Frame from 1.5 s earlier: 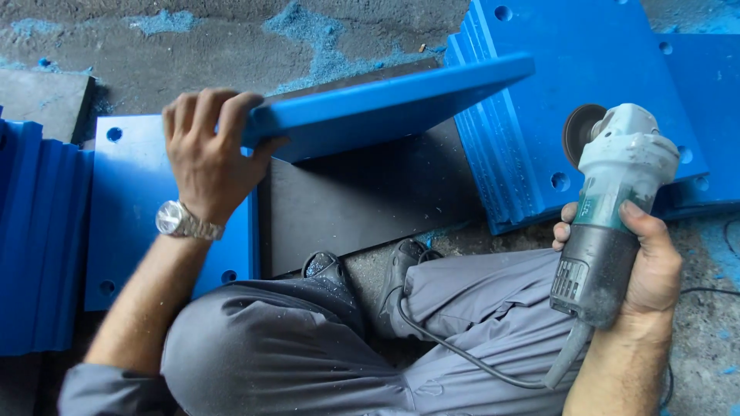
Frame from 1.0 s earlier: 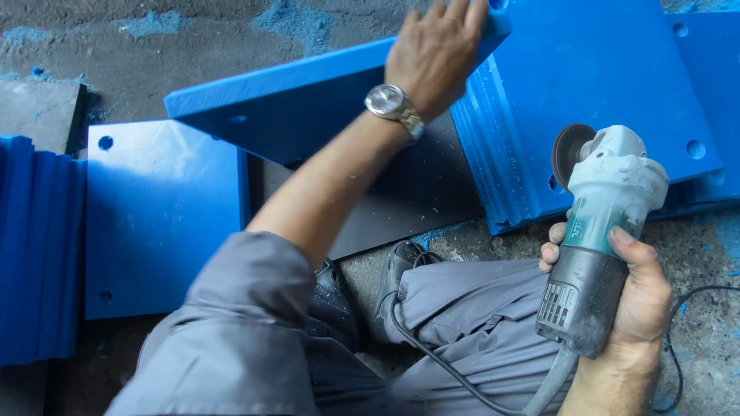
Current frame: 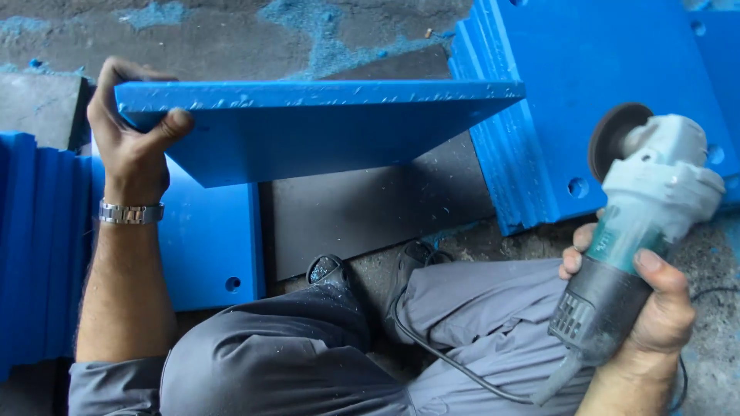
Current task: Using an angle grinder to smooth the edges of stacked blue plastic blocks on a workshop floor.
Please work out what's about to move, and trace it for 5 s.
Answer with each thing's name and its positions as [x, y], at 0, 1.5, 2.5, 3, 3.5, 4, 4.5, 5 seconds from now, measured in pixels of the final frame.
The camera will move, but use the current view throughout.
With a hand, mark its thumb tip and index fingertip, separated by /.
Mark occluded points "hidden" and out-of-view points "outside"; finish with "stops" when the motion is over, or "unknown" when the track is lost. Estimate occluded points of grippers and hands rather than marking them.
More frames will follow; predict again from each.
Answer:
blue plastic block: [318, 127] [409, 109] [416, 132] [422, 137] stops
corded angle grinder: [634, 229] [609, 242] [620, 182] [615, 177] [612, 178] [606, 178] [588, 177] [580, 181]
left hand: [184, 117]/[155, 88] [413, 112]/[401, 72] [327, 174]/[283, 155] [331, 176]/[286, 160] [333, 175]/[289, 158] stops
right hand: [645, 256]/[601, 226] [609, 259]/[574, 225] [595, 191]/[597, 170] [586, 188]/[598, 167] [580, 191]/[593, 166] [575, 187]/[584, 167] [556, 188]/[563, 168] [547, 192]/[557, 171]

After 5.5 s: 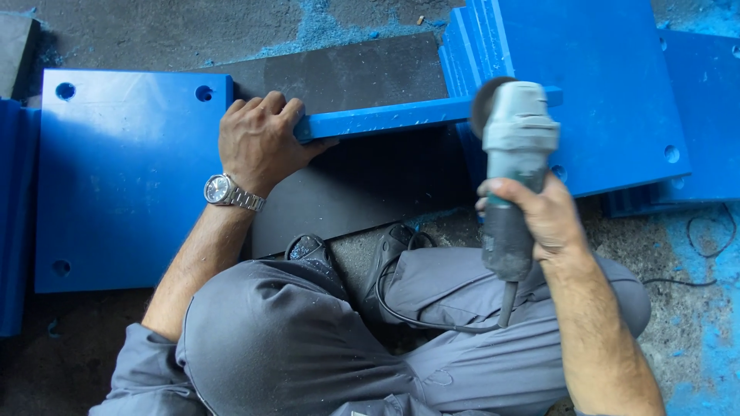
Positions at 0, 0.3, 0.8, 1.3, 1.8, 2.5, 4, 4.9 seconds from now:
blue plastic block: [422, 116] [424, 117] [403, 121] [379, 121] [375, 119] [370, 121] [383, 118] [397, 116]
corded angle grinder: [515, 173] [505, 178] [498, 179] [465, 178] [407, 185] [407, 184] [290, 184] [347, 204]
left hand: [334, 145]/[292, 119] [332, 148]/[293, 119] [302, 146]/[261, 121] [282, 145]/[246, 124] [288, 143]/[250, 122] [287, 143]/[247, 122] [277, 133]/[250, 109] [288, 137]/[253, 112]
right hand: [490, 188]/[496, 167] [484, 189]/[495, 166] [476, 182]/[483, 165] [434, 186]/[443, 170] [378, 206]/[391, 182] [378, 191]/[394, 174] [263, 194]/[289, 175] [337, 201]/[340, 186]

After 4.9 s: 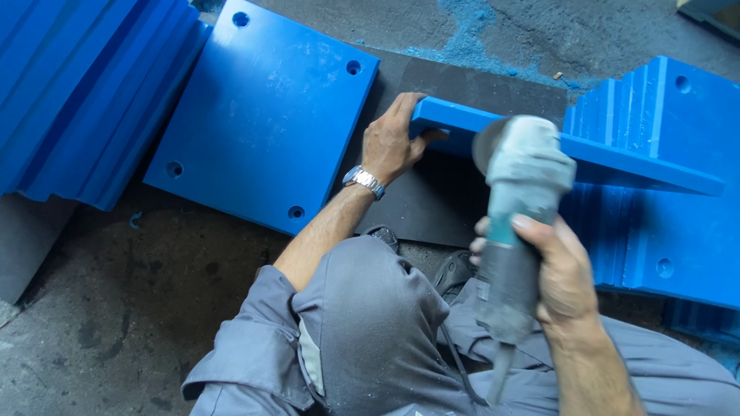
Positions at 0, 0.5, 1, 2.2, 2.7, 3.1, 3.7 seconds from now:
blue plastic block: [567, 156] [568, 157] [568, 160] [578, 160] [587, 156] [586, 161] [593, 162]
corded angle grinder: [518, 222] [522, 211] [735, 268] outside [591, 342] [567, 340] [565, 335]
left hand: [444, 133]/[426, 99] [439, 137]/[431, 103] [447, 139]/[436, 108] [516, 138]/[524, 100] [522, 144]/[526, 108] [523, 148]/[532, 115] [531, 150]/[537, 114]
right hand: [522, 217]/[506, 201] [527, 196]/[500, 195] outside/[706, 241] outside [554, 341]/[610, 358] [523, 339]/[573, 351] [525, 336]/[572, 344]

